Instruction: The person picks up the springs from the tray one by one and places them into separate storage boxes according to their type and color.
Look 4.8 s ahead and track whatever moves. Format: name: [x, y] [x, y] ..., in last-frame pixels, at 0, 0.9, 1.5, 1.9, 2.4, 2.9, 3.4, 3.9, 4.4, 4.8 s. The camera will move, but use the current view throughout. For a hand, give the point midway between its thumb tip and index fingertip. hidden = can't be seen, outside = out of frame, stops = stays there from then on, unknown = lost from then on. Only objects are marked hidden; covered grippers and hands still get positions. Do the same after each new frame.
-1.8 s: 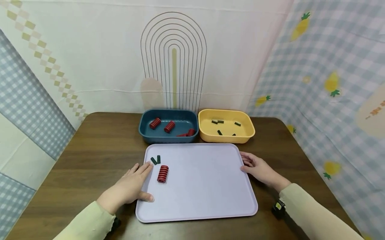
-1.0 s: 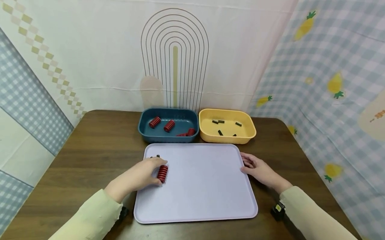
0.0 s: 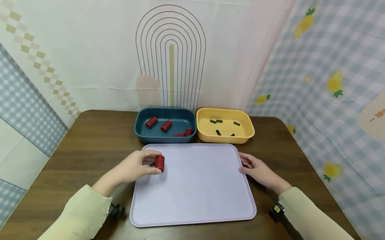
large red coil spring: [160, 163] [144, 130] [148, 127] [149, 128] [145, 130] [157, 133] stops
left hand: [164, 162] [146, 128] [147, 126] [148, 127] [147, 127] [147, 131] [155, 154] [157, 160] stops

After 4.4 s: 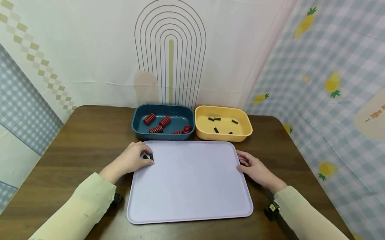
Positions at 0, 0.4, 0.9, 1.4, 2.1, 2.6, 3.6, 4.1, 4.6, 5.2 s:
small dark green spring: [152, 157] [152, 155] [157, 146] [174, 140] [200, 131] [203, 127] [238, 126] stops
left hand: [154, 159] [155, 157] [160, 148] [176, 141] [203, 132] [206, 129] [202, 126] [182, 138] [156, 152] [151, 157]

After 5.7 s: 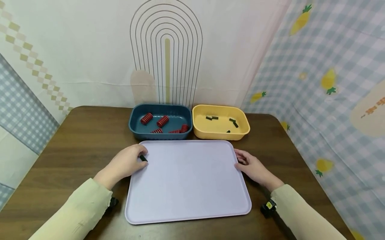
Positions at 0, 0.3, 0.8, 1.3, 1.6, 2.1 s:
small dark green spring: [143, 158] [143, 158] [154, 152] [171, 143] [184, 139] [202, 128]
left hand: [149, 158] [149, 158] [158, 151] [175, 142] [189, 139] [206, 126]

